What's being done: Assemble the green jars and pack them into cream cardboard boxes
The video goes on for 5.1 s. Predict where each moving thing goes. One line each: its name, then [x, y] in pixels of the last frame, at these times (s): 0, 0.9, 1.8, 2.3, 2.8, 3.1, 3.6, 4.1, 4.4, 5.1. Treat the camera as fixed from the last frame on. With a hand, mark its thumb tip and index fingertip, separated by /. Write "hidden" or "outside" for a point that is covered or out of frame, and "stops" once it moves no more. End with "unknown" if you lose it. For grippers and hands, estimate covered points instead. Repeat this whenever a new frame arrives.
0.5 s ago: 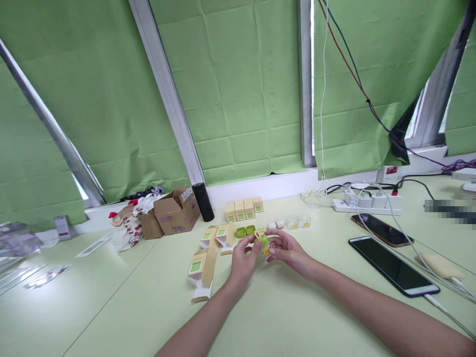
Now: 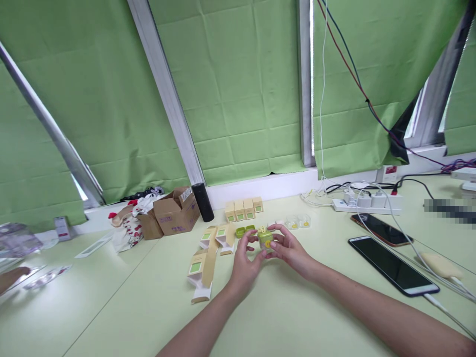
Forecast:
clear jar with green lid: [266, 240] [266, 238] [267, 236] [265, 240] [263, 243] [261, 247] [263, 251] stops
left hand: [267, 249]/[257, 233] [265, 247]/[255, 230] [262, 244]/[257, 232] [266, 248]/[258, 231] [262, 250]/[259, 235] [261, 253]/[261, 239] [262, 257]/[262, 243] [262, 258]/[262, 243] [263, 258]/[260, 240] [217, 243]/[212, 224]

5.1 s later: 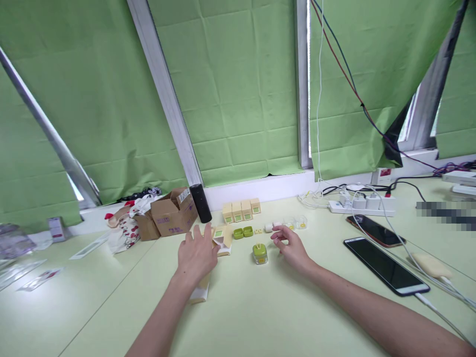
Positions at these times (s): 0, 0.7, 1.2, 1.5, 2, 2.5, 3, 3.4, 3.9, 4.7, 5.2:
cream cardboard box: [201, 280] [203, 275] [250, 224] [268, 226] [268, 229] [257, 248] [256, 247] [253, 235] [250, 228] [256, 234] [256, 236]
left hand: [215, 244]/[209, 225] [200, 269]/[201, 257] [249, 241]/[247, 232] [259, 247]/[263, 239] [253, 242]/[247, 221] [246, 246]/[246, 235] [255, 252]/[247, 234] [251, 247]/[245, 230] [244, 237]/[238, 228] [252, 247]/[248, 231] [255, 244]/[251, 234]
right hand: [275, 241]/[272, 232] [275, 240]/[272, 232] [263, 245]/[260, 232] [263, 241]/[259, 233] [271, 239]/[269, 224] [274, 250]/[265, 231] [275, 245]/[270, 226] [274, 248]/[269, 227] [272, 251]/[264, 231] [271, 243]/[262, 229] [268, 246]/[261, 231]

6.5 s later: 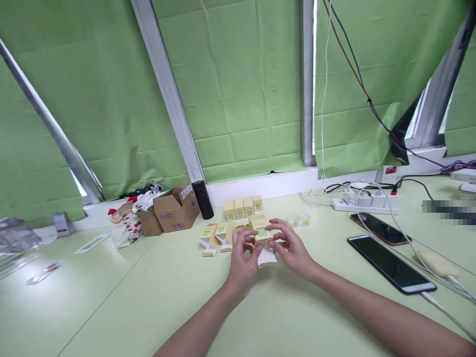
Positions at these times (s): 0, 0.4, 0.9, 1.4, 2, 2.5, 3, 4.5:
left hand: [261, 243]/[257, 235] [262, 246]/[259, 231] [265, 252]/[257, 228] [259, 245]/[253, 231] [258, 244]/[252, 233] unknown

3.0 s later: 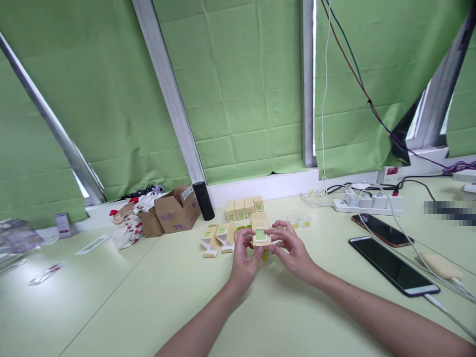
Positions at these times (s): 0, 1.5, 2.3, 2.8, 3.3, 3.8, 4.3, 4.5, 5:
clear jar with green lid: [265, 255] [265, 255] [265, 255] [263, 251] [267, 249] [275, 243] stops
cream cardboard box: [261, 232] [261, 231] [255, 225] [247, 229] [249, 237] [257, 247] stops
left hand: [262, 245]/[253, 235] [261, 243]/[254, 236] [254, 240]/[247, 229] [248, 233]/[240, 229] [249, 241]/[241, 233] [256, 246]/[246, 234] [250, 238]/[249, 232] [250, 243]/[249, 230] [251, 250]/[250, 231]
right hand: [270, 245]/[265, 236] [270, 243]/[265, 235] [267, 256]/[262, 229] [269, 258]/[257, 243] [274, 255]/[267, 242] [281, 249]/[274, 239] stops

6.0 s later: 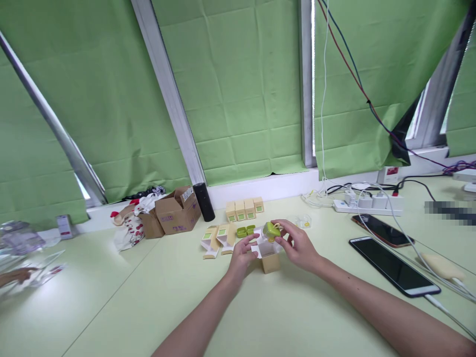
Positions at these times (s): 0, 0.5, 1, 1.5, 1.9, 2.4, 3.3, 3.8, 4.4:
clear jar with green lid: [272, 233] [270, 240] [268, 248] [268, 250] [267, 251] stops
left hand: [260, 256]/[260, 236] [254, 252]/[259, 236] [255, 255]/[260, 236] [254, 255]/[259, 237] [255, 256]/[260, 237] [255, 256]/[261, 236] [251, 249]/[257, 237] [257, 247]/[258, 237] [265, 246]/[257, 239]
right hand: [277, 236]/[271, 224] [278, 244]/[269, 232] [277, 253]/[269, 244] [273, 243]/[269, 247] [273, 245]/[269, 247] [272, 248]/[268, 254] [279, 240]/[273, 234] [279, 245]/[273, 234] [274, 243]/[273, 234]

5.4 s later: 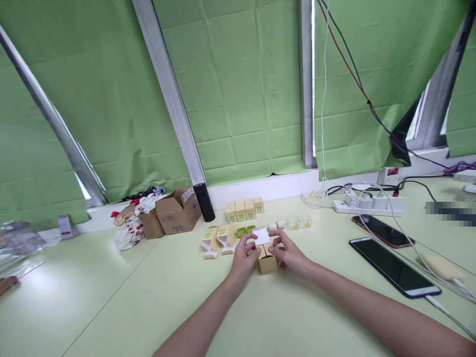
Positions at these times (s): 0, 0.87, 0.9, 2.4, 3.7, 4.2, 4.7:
cream cardboard box: [268, 260] [268, 259] [268, 259] [267, 260] [267, 259] [267, 253] [269, 248]
left hand: [266, 247]/[258, 239] [264, 246]/[258, 240] [264, 246]/[258, 240] [262, 246]/[261, 245] [265, 254]/[263, 245] [255, 254]/[257, 238] [253, 255]/[255, 240]
right hand: [267, 248]/[270, 238] [266, 249]/[269, 238] [266, 249]/[269, 238] [273, 252]/[273, 254] [279, 260]/[276, 263] [277, 252]/[272, 242] [282, 242]/[277, 232]

